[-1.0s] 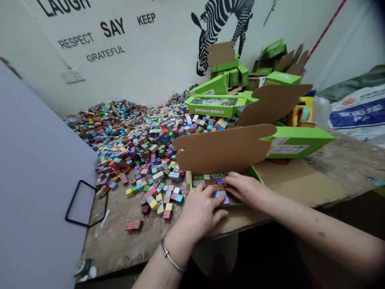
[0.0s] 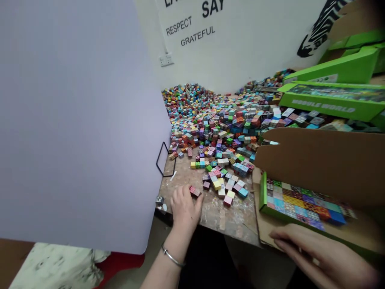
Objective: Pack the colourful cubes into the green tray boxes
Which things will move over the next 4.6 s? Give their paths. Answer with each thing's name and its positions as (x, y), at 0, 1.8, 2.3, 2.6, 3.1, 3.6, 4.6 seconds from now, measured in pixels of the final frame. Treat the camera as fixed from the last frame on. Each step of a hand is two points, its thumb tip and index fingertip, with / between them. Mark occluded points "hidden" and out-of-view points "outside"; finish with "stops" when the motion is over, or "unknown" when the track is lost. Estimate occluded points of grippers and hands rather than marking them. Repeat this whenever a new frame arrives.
red and pink patterned cube block: (195, 192) (336, 223) stops
yellow and purple cube block: (215, 182) (219, 182) hidden hidden hidden (351, 226) (334, 226)
left hand: (201, 195)/(191, 185) (228, 181)/(219, 168) (212, 177)/(214, 167) (212, 172)/(214, 159) (300, 226)/(317, 203) (326, 245)/(313, 215) (326, 243)/(318, 222)

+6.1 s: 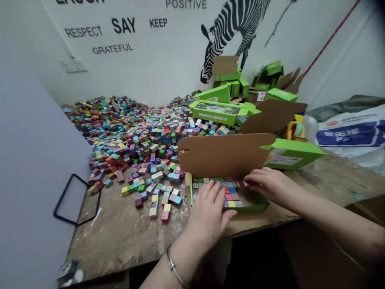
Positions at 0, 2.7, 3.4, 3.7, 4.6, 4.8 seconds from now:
yellow and green cube strip: (129, 189) (133, 192) (199, 207) (235, 206) (240, 185) (241, 186)
left hand: (234, 212)/(225, 190) (134, 197)/(132, 191) (202, 214)/(198, 204) (252, 229)/(234, 194) (253, 211)/(236, 185) (253, 211)/(235, 185)

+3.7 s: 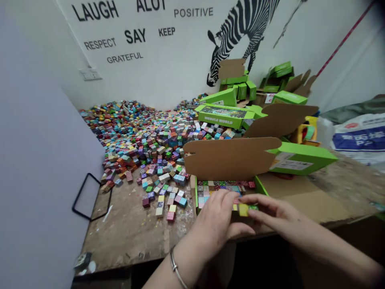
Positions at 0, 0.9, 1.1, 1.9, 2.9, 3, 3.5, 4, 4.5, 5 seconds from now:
yellow and green cube strip: (240, 210) (246, 189) (247, 190) (245, 189) (245, 189) (245, 189) (245, 189) (245, 189) hidden hidden
light blue and white cube pair: hidden hidden hidden hidden (144, 186) (144, 186) (142, 187) (139, 185) (220, 182) (248, 198)
left hand: (257, 233)/(239, 198) (259, 215)/(242, 189) (259, 216)/(241, 189) (259, 216)/(241, 189) (260, 218)/(243, 189) (255, 215)/(244, 189) unknown
right hand: (248, 210)/(238, 201) (255, 192)/(248, 185) (255, 194)/(249, 188) (256, 181)/(253, 184) (237, 192)/(231, 191) (214, 194)/(207, 195) (147, 189)/(146, 189) (136, 187)/(140, 180) (224, 191)/(219, 182) (255, 202)/(243, 194)

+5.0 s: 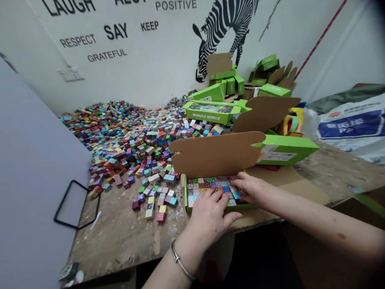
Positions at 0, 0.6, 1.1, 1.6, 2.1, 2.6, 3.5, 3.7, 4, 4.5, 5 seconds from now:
beige cube pair: (154, 178) (154, 178) (152, 183) (179, 182) hidden hidden hidden hidden hidden hidden hidden
right hand: (243, 197)/(232, 190) (210, 186)/(207, 184) (162, 184)/(152, 180) (178, 186)/(183, 184) (242, 185)/(247, 187) (248, 193)/(243, 191) (254, 191)/(246, 188) (250, 189)/(243, 190) (244, 190)/(240, 193) (247, 190)/(244, 192) (249, 190)/(244, 193)

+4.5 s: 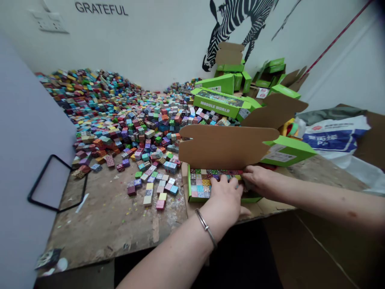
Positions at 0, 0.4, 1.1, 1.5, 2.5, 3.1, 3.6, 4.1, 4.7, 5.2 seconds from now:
blue and grey cube block: (170, 166) (170, 166) (170, 166) (170, 166) (170, 166) (173, 171) (176, 176) (244, 189) (241, 192) (240, 193)
left hand: (253, 212)/(239, 189) (245, 208)/(238, 188) (244, 207)/(240, 187) (242, 205)/(242, 186) (241, 206)/(239, 192) (206, 233)/(210, 217) (177, 232)/(185, 216) (207, 214)/(214, 198) (242, 204)/(241, 193) (245, 205)/(242, 192)
right hand: (248, 183)/(244, 185) (250, 184)/(243, 187) (246, 184)/(242, 182) (245, 185)/(242, 184) (246, 188)/(251, 193) (164, 179)/(159, 179) (173, 186)/(164, 174) (251, 194)/(235, 187) (246, 191)/(239, 192) (244, 191)/(241, 193)

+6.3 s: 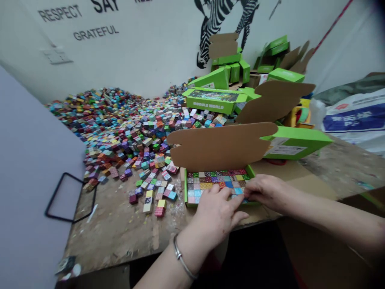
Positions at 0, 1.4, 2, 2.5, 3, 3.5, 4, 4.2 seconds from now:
pink cube: (159, 212) (165, 178) (255, 190) (250, 191) hidden hidden hidden (257, 192)
left hand: (248, 217)/(243, 197) (241, 210)/(236, 190) (260, 218)/(253, 199) (248, 213)/(251, 198) (245, 214)/(250, 199) (245, 214)/(251, 196) (248, 216)/(254, 191) (258, 212)/(257, 190)
right hand: (251, 195)/(250, 201) (162, 182)/(166, 182) (255, 190)/(252, 190) (260, 194)/(252, 192) (257, 191)/(258, 198) (255, 192)/(253, 195) (260, 194)/(256, 199) (270, 193)/(257, 185)

